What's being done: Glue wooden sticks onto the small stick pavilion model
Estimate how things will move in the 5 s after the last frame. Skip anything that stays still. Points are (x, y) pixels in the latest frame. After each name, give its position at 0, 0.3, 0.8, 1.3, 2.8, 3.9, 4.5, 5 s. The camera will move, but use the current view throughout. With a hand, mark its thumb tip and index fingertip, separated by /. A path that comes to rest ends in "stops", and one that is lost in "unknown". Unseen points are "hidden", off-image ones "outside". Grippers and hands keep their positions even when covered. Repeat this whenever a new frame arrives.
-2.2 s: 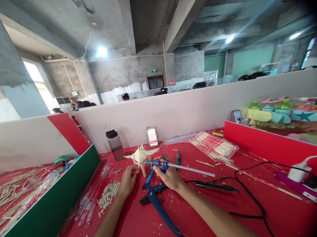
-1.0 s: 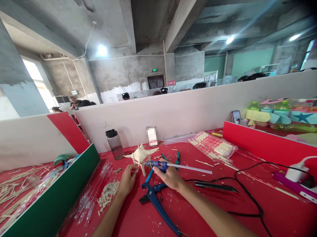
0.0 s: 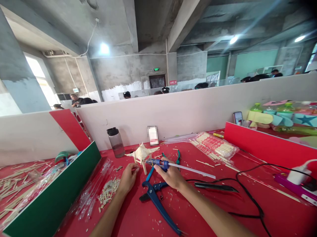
blue hot glue gun: (160, 163) (162, 163) (161, 164) (170, 155) (185, 154) stops
left hand: (138, 168)/(139, 168) (138, 168)/(139, 169) (138, 168)/(139, 169) (138, 168)/(139, 169) (133, 165)/(134, 166) (146, 173)/(146, 176) (139, 171)/(139, 173) (100, 163)/(100, 166)
right hand: (156, 165)/(160, 169) (157, 165)/(160, 169) (157, 166)/(159, 170) (173, 152)/(167, 168) (165, 159)/(163, 157) (148, 175)/(147, 176) (152, 171)/(151, 174) (165, 155)/(165, 158)

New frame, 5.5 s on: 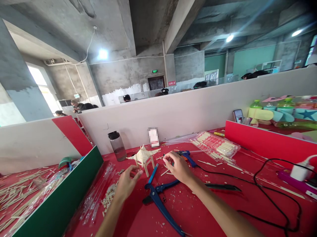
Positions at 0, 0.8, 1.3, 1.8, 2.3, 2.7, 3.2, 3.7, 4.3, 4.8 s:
left hand: (142, 170)/(140, 171) (144, 169)/(143, 176) (89, 163)/(91, 163) (139, 170)/(138, 169) (145, 169)/(145, 175) (113, 164)/(115, 163) (128, 165)/(128, 169) (117, 183)/(114, 186) (120, 181)/(115, 186) (117, 177)/(112, 184)

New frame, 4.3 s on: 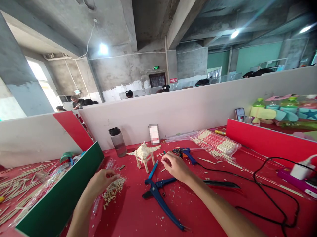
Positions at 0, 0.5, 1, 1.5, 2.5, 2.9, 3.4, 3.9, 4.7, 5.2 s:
wooden stick pavilion model: (144, 153) (144, 153) (144, 153) (144, 153) (150, 158) stops
left hand: (120, 176)/(116, 180) (117, 173)/(113, 179) (119, 171)/(118, 169) (130, 165)/(128, 166) (146, 168)/(147, 170) stops
right hand: (164, 161)/(164, 163) (164, 161)/(164, 163) (164, 161)/(164, 163) (163, 161)/(163, 164) (158, 165)/(157, 167) (155, 169)/(155, 170) (153, 168)/(153, 170) (153, 168)/(154, 169) (153, 168)/(152, 169) (157, 167)/(158, 168)

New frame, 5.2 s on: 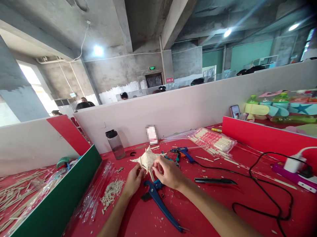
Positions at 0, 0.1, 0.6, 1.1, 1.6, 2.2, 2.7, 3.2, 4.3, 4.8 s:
left hand: (145, 169)/(145, 172) (145, 169)/(145, 172) (145, 169)/(145, 172) (132, 166)/(132, 166) (148, 174)/(152, 172) (137, 176)/(140, 180) (119, 172)/(119, 176) (140, 169)/(141, 164) (143, 170)/(143, 174) (143, 170)/(143, 172)
right hand: (155, 168)/(156, 169) (153, 169)/(156, 170) (155, 167)/(158, 166) (160, 162)/(162, 161) (157, 171)/(156, 169) (158, 165)/(159, 164) (153, 170)/(153, 171) (150, 170)/(150, 172) (160, 163)/(157, 162) (161, 166)/(157, 165)

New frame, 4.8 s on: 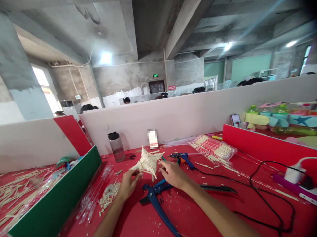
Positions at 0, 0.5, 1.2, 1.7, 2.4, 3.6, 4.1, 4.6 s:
wooden stick pavilion model: (147, 162) (146, 163) (148, 165) (149, 165) (150, 165) (140, 158) stops
left hand: (143, 173)/(142, 176) (142, 172)/(142, 176) (142, 173)/(140, 180) (142, 173)/(141, 178) (143, 173)/(142, 177) (135, 169)/(136, 168) (119, 173)/(122, 170) (112, 184)/(117, 179)
right hand: (161, 169)/(157, 168) (154, 177)/(151, 175) (153, 179)/(154, 181) (153, 179)/(155, 181) (154, 177)/(157, 181) (167, 157)/(171, 164) (171, 168)/(167, 168) (168, 168)/(169, 171)

